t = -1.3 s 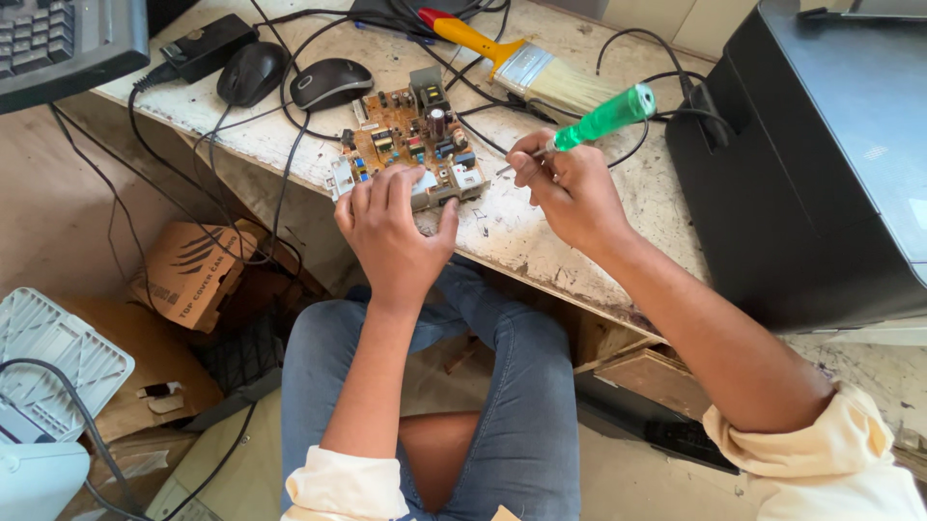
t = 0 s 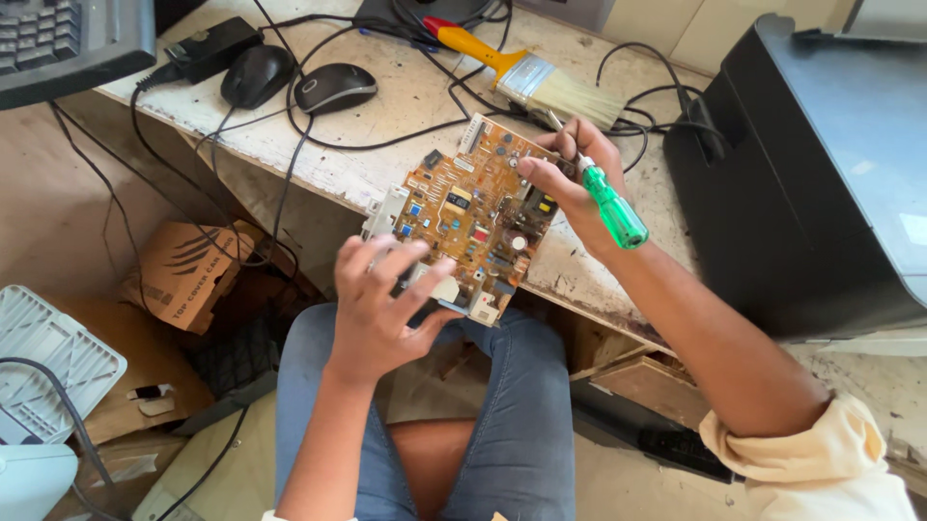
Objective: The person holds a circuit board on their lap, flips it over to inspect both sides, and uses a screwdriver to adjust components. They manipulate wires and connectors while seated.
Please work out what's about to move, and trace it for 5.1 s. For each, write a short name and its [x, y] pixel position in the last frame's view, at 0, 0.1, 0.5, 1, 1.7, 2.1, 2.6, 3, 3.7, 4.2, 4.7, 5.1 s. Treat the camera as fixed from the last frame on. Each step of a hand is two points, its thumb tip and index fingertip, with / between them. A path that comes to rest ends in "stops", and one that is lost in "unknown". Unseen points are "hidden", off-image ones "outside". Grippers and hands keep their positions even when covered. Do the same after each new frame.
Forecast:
brown circuit board: [463, 217] [464, 219] [459, 228] [432, 201] [438, 181] [430, 175] [434, 184] stops
green-handled screwdriver: [598, 185] [602, 183] [595, 188] [590, 188] [613, 185] [593, 195] [580, 215] [569, 217] [581, 187] [523, 248] [521, 251] [589, 176]
left hand: [457, 310]/[438, 269] [460, 310]/[401, 284] [487, 340]/[455, 291] [364, 243]/[365, 222] [369, 217]/[370, 185] [360, 216]/[364, 185] [351, 224]/[367, 191] stops
right hand: [523, 165]/[569, 161] [530, 164]/[572, 160] [526, 167]/[565, 161] [537, 146]/[528, 178] [552, 163]/[560, 148] [525, 192]/[537, 186] [513, 204]/[528, 201] [507, 209]/[518, 206] [522, 159]/[520, 158] [478, 283]/[492, 239] [476, 267]/[490, 238] [550, 150]/[540, 135]

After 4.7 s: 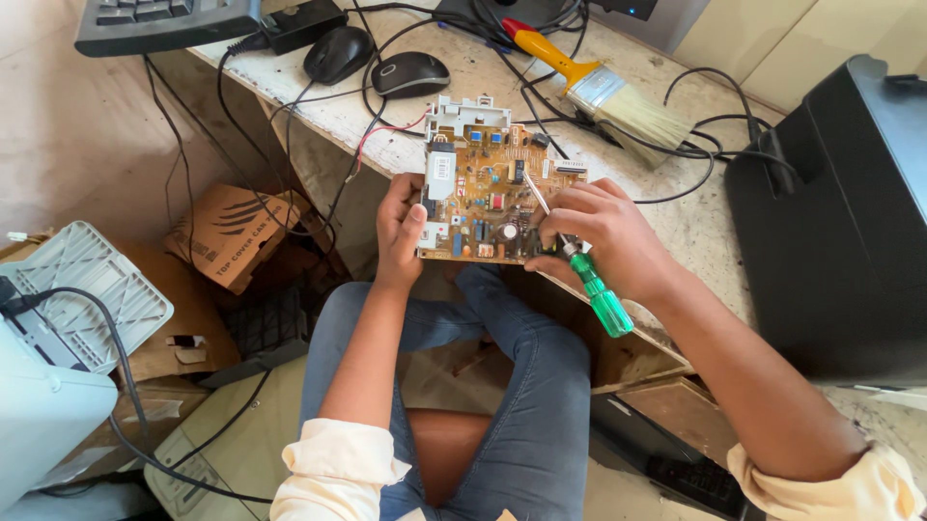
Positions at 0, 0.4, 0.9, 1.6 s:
green-handled screwdriver: [579, 260] [665, 196] [668, 192] [653, 212]
right hand: [532, 270]/[551, 243] [633, 164]/[618, 149] [631, 160]/[617, 156] [598, 190]/[580, 185]

